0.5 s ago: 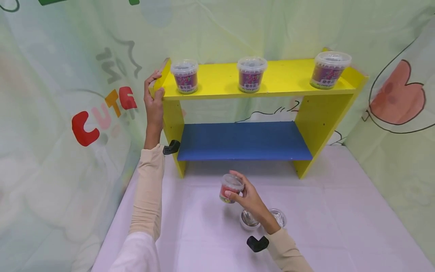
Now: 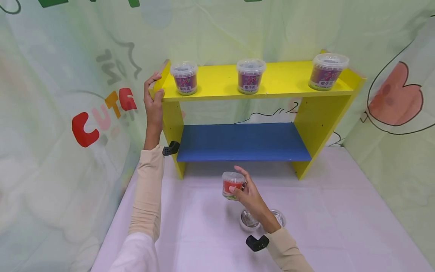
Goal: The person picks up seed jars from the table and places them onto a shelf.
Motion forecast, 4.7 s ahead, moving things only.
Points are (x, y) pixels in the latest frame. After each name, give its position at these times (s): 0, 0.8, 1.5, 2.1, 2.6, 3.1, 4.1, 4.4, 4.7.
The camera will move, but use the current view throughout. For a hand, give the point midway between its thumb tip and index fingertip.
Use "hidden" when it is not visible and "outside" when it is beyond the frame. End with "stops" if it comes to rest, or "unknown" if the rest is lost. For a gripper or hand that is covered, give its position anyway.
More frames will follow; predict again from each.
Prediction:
small seed jar with red label: (232, 186) (234, 182) (213, 159) (204, 148) (200, 147) stops
right hand: (243, 177) (242, 173) (224, 156) (216, 147) (213, 148) (212, 148) (211, 149) (212, 150) (223, 155)

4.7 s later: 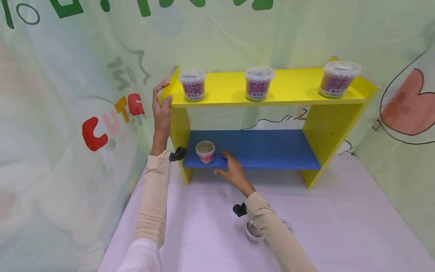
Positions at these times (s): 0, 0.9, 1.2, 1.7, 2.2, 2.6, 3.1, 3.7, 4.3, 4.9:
small seed jar with red label: (256, 230) (256, 230) (256, 228) (255, 228) (256, 216) (257, 212) (256, 205) (260, 197) (257, 165) (252, 153)
right hand: (229, 160) (260, 215) (263, 227) (264, 228) (264, 213) (263, 209) (264, 199) (267, 191) (266, 161) (263, 151)

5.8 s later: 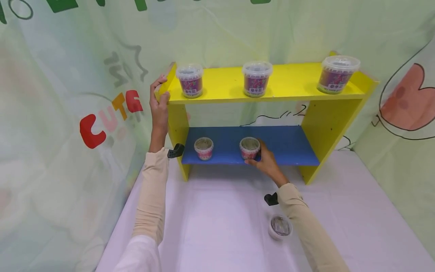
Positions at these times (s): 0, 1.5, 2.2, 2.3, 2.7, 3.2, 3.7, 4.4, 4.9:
small seed jar with red label: (280, 227) (280, 227) (279, 226) (279, 226) (283, 213) (290, 205) (301, 201) (308, 184) (308, 173)
right hand: (261, 150) (285, 227) (285, 225) (285, 224) (292, 207) (301, 197) (310, 191) (320, 177) (318, 166)

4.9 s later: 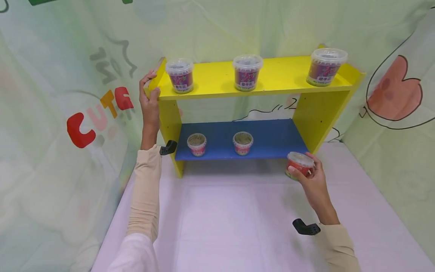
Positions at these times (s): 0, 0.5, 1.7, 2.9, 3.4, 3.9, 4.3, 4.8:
small seed jar with red label: (299, 165) (294, 144) stops
right hand: (309, 158) (305, 142) (303, 144) (302, 147) stops

